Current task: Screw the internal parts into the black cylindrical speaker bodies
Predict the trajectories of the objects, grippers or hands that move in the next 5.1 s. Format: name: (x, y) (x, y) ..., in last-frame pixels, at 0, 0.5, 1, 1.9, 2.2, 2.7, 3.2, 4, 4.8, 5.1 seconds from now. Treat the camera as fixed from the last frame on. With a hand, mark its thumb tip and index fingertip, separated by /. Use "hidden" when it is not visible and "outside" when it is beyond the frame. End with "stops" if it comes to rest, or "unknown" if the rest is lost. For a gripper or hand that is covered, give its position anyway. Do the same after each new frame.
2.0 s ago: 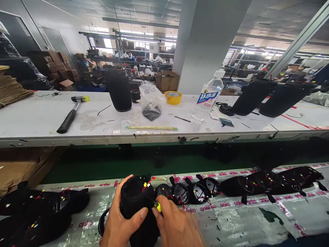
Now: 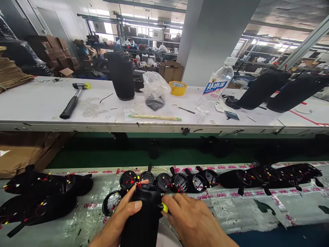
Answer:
yellow and black screwdriver: (164, 208) (166, 209) (167, 210) (168, 209) (168, 212) (166, 208) (167, 208) (164, 208) (184, 205) (181, 208)
black cylindrical speaker body: (142, 218) (144, 221) (146, 221) (146, 223) (147, 224) (146, 221) (145, 223) (145, 219) (154, 218) (151, 216)
left hand: (140, 200)/(145, 181) (146, 210)/(149, 183) (152, 213)/(153, 185) (152, 213)/(154, 185) (156, 214)/(152, 186) (154, 211)/(154, 185) (156, 213)/(154, 187) (153, 206)/(149, 184) (148, 210)/(165, 192) (152, 211)/(162, 183)
right hand: (167, 210)/(165, 206) (177, 213)/(168, 209) (176, 215)/(169, 214) (172, 211)/(168, 213) (181, 217)/(172, 219) (169, 212)/(168, 213) (169, 211)/(168, 213) (166, 211)/(166, 210) (173, 211)/(174, 208) (179, 210)/(176, 203)

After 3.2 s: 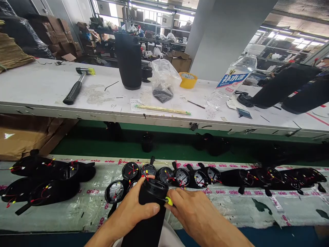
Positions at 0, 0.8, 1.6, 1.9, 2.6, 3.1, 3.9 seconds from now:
yellow and black screwdriver: (169, 201) (167, 201) (188, 200) (184, 203) (174, 204) (172, 206) (170, 199)
black cylindrical speaker body: (148, 214) (155, 210) (164, 210) (160, 208) (155, 211) (158, 212) (168, 209)
left hand: (160, 206)/(157, 180) (157, 199)/(152, 177) (152, 202)/(168, 185) (156, 203)/(165, 177) (154, 204)/(160, 174) (156, 208)/(157, 176) (151, 199)/(155, 174)
right hand: (170, 204)/(171, 206) (168, 204)/(169, 203) (177, 205)/(177, 201) (183, 204)/(180, 197) (174, 206)/(172, 204) (173, 209)/(174, 211) (167, 203)/(171, 202)

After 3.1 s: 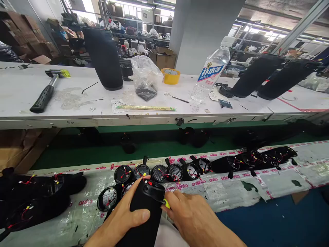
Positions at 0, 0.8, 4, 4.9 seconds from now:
yellow and black screwdriver: (166, 204) (163, 197) (164, 191) (151, 191)
black cylindrical speaker body: (144, 215) (140, 208) (206, 186) (206, 186)
left hand: (147, 210)/(149, 176) (142, 201)/(147, 174) (141, 188)/(140, 166) (144, 185)/(135, 169)
right hand: (167, 206)/(167, 208) (161, 202)/(165, 199) (163, 197)/(159, 187) (153, 194)/(152, 192)

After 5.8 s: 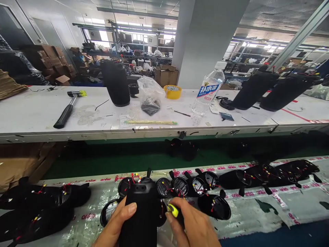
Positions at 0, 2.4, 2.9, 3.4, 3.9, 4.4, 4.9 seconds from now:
yellow and black screwdriver: (174, 211) hidden hidden hidden (178, 227) (177, 233) (180, 229)
black cylindrical speaker body: (140, 215) (202, 208) stops
black cylindrical speaker body: hidden hidden (160, 205) (156, 215) (151, 226) (154, 228) (154, 228)

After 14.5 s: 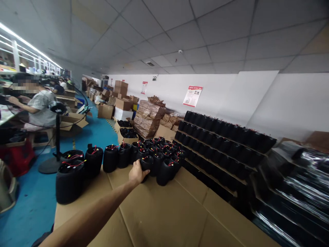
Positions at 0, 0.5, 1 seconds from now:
black cylindrical speaker body: hidden (167, 199) (164, 193)

